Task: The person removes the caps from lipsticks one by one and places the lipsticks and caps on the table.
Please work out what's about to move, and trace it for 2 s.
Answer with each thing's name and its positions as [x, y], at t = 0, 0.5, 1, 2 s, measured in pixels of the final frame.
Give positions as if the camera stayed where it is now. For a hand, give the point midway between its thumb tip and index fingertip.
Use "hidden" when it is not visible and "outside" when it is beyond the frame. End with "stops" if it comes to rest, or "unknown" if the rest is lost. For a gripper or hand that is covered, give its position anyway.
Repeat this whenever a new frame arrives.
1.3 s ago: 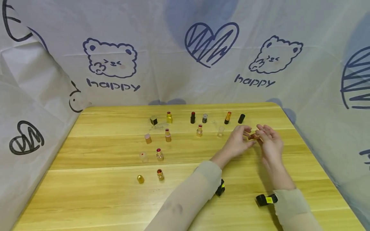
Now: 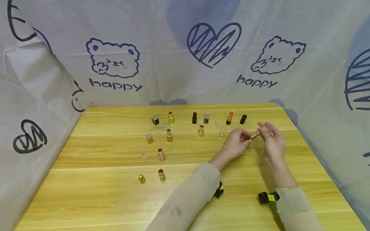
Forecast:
rose-gold lipstick tube: [254, 135] [252, 135] [241, 137] [212, 144]
clear lipstick cap: [260, 131] [262, 129] [251, 132] [228, 147]
left hand: [246, 137] [244, 137] [234, 139] [210, 145]
right hand: [257, 124] [261, 121] [250, 123] [223, 140]

